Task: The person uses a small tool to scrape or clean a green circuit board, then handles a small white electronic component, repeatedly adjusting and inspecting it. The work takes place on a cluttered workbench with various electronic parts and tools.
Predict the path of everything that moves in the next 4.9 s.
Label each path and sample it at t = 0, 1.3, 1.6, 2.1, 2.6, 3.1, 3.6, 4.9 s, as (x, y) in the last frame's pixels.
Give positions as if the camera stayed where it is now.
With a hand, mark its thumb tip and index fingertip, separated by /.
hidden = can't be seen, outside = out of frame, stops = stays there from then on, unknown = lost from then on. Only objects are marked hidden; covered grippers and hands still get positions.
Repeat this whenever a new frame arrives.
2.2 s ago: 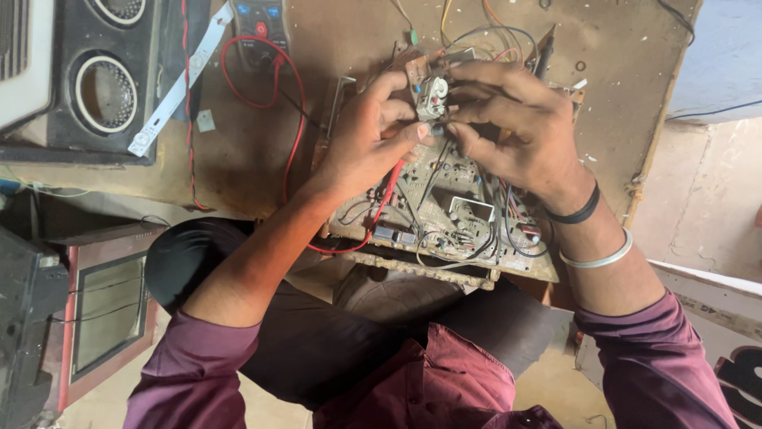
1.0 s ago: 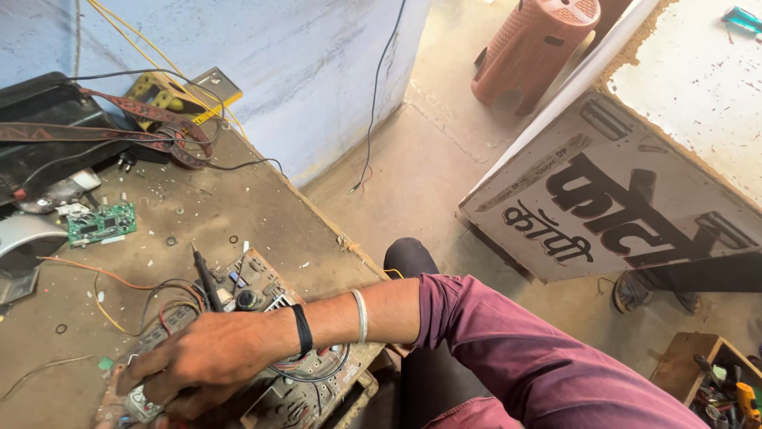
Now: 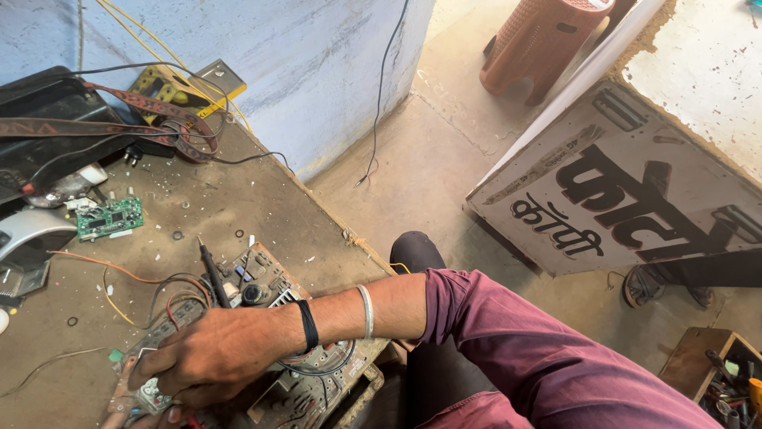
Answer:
left hand: (178, 408)/(131, 379) (174, 416)/(148, 398) (174, 411)/(151, 390) (173, 402)/(146, 379) (174, 400)/(148, 378) (175, 401)/(148, 378) (186, 401)/(154, 380) (191, 401)/(134, 388)
right hand: (184, 411)/(177, 396) (181, 412)/(181, 383) (182, 411)/(185, 387) (183, 401)/(177, 386) (187, 401)/(179, 383) (182, 397)/(173, 379) (186, 394)/(175, 387) (169, 388)/(157, 386)

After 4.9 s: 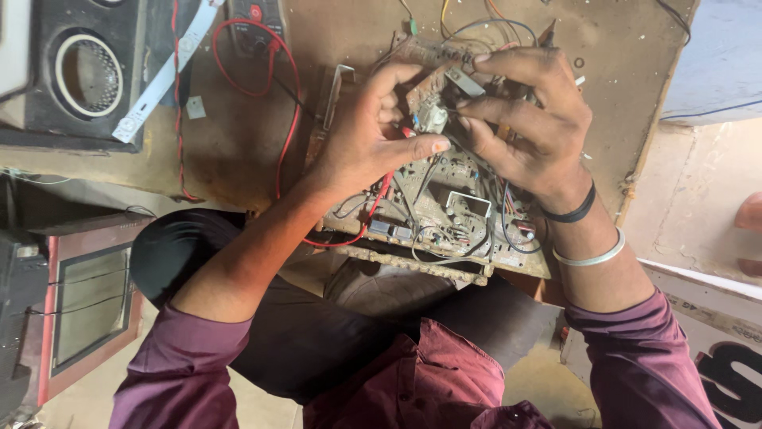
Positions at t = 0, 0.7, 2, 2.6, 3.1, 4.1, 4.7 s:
small brown circuit board with white socket: (436, 101) (439, 109) (436, 74) (440, 79) (445, 80) (447, 102) (445, 91)
left hand: (444, 146)/(431, 79) (452, 151)/(431, 89) (428, 109)/(419, 65) (432, 118)/(423, 74) (435, 120)/(429, 76) (447, 144)/(440, 89) (444, 135)/(435, 85)

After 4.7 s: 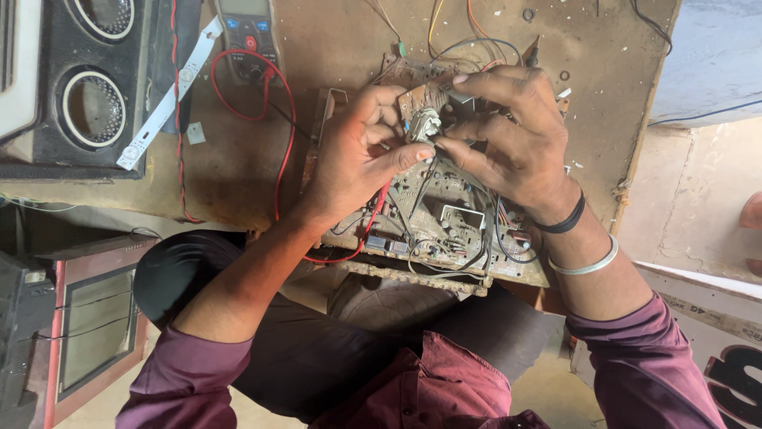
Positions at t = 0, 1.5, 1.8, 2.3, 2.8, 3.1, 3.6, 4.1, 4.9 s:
left hand: (427, 151)/(416, 104) (417, 139)/(407, 95) (418, 142)/(408, 100) (422, 145)/(412, 100) (420, 143)/(410, 98) (426, 148)/(411, 99) (430, 154)/(414, 105) stops

